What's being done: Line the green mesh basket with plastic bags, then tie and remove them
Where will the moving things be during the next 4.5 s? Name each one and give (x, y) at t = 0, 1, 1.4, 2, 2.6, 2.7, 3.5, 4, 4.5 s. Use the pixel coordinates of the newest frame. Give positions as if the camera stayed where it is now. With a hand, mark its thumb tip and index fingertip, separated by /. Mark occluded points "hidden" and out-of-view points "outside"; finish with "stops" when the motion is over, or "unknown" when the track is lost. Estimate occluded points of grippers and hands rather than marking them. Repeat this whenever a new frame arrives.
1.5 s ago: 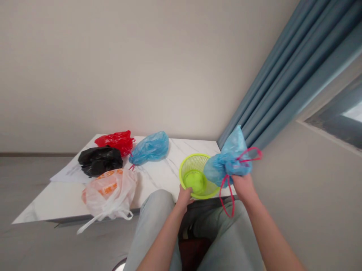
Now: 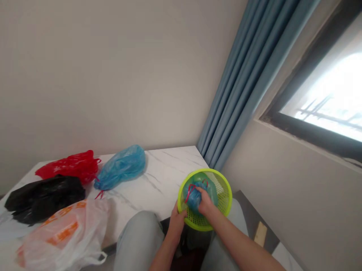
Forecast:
green mesh basket: (205, 199) (201, 221) (199, 218) (204, 218) (201, 218) (200, 217) (178, 191) (176, 178) (179, 178)
blue plastic bag with red drawstring: (199, 194) (193, 207) (189, 217) (192, 223) (193, 218) (194, 213) (207, 207) (213, 208) (203, 240)
left hand: (187, 213)/(186, 199) (180, 241)/(179, 219) (178, 238)/(176, 216) (182, 237)/(177, 213) (179, 236)/(178, 216) (177, 234)/(178, 218) (169, 212)/(166, 209) (168, 189)/(161, 192) unknown
right hand: (194, 188)/(191, 189) (188, 216)/(192, 193) (186, 209)/(185, 200) (195, 201)/(194, 196) (196, 225)/(187, 217) (200, 219)/(191, 213) (215, 208)/(229, 188) (223, 213)/(236, 188) (209, 244)/(200, 215)

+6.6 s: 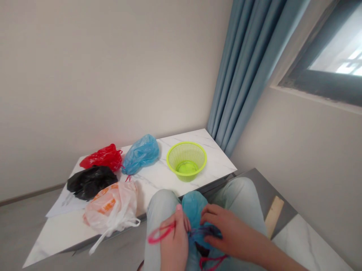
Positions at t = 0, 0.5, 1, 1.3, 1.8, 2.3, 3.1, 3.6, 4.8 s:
blue plastic bag with red drawstring: (198, 222) (196, 212) (196, 220) (198, 215) (191, 207) (219, 212) (200, 136) (194, 158) (189, 166)
left hand: (182, 208)/(186, 231) (177, 214)/(173, 220) (201, 222)/(204, 232) (180, 222)/(184, 224) (134, 229)/(133, 228) (177, 256)/(174, 243) (146, 145)/(153, 137) (163, 155)/(169, 156) (168, 164)/(168, 162)
right hand: (209, 244)/(200, 229) (209, 215)/(207, 217) unknown

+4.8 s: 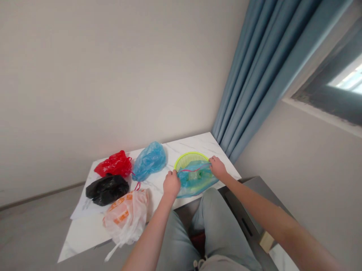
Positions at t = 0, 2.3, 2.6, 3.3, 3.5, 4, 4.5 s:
left hand: (176, 177)/(177, 175) (180, 186)/(178, 188) (176, 186)/(177, 185) (182, 183)/(183, 185) (184, 184)/(184, 185) (181, 184)/(180, 186) (181, 183)/(179, 180)
right hand: (212, 165)/(209, 161) (210, 180)/(212, 182) (210, 186)/(211, 187) (210, 198)/(208, 198) (210, 200)/(209, 200) (217, 171)/(217, 171) unknown

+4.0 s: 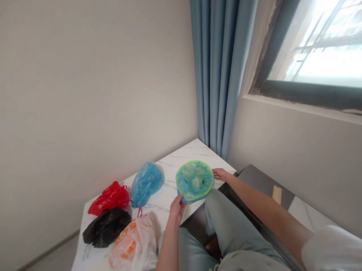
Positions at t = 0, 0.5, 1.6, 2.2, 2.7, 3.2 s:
left hand: (182, 194)/(181, 196) (181, 193)/(179, 191) (187, 198)/(182, 196) (174, 187)/(174, 188) (178, 182)/(177, 184) (176, 185)/(176, 184)

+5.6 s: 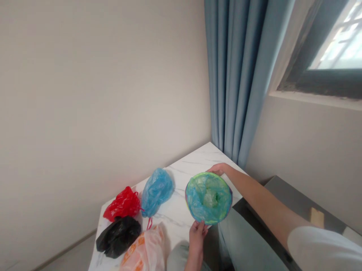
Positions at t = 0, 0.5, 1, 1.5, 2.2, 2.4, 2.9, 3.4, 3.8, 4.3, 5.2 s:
blue plastic bag with red drawstring: (209, 199) (205, 203) (205, 204) (205, 201) (208, 202) (207, 202) (209, 204) (205, 205) (203, 204) (205, 207) (207, 204)
left hand: (205, 219)/(204, 221) (190, 218)/(190, 226) (191, 216)/(191, 224) (185, 216)/(186, 218) (194, 218)/(189, 212) (189, 216)/(187, 217) (185, 217)/(184, 223) (175, 220)/(174, 221) (167, 220)/(166, 220) (178, 213)/(180, 211) (183, 215)/(174, 204)
right hand: (207, 171)/(207, 168) (210, 180)/(210, 179) (209, 175)/(207, 175) (208, 178)/(208, 177) (221, 175)/(225, 182) (224, 171)/(221, 176) (231, 172)/(225, 172) (229, 176)/(229, 170) (236, 176)/(235, 172) (232, 178)/(231, 175) (237, 179)/(236, 174)

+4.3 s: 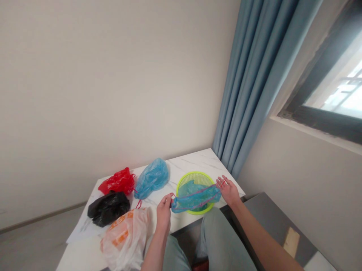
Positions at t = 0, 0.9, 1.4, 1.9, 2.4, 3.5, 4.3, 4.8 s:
left hand: (172, 195)/(173, 195) (175, 197)/(168, 190) (172, 191)/(168, 186) (176, 187)/(177, 183) (189, 182)/(190, 184) (198, 183)/(197, 184) (195, 185)/(198, 184) (197, 192)/(199, 194)
right hand: (224, 179)/(224, 176) (228, 180)/(229, 176) (226, 181)/(228, 185) (222, 180)/(225, 184) (211, 178)/(212, 182) (198, 180)/(199, 188) (199, 186)/(199, 186) (203, 188)/(198, 191)

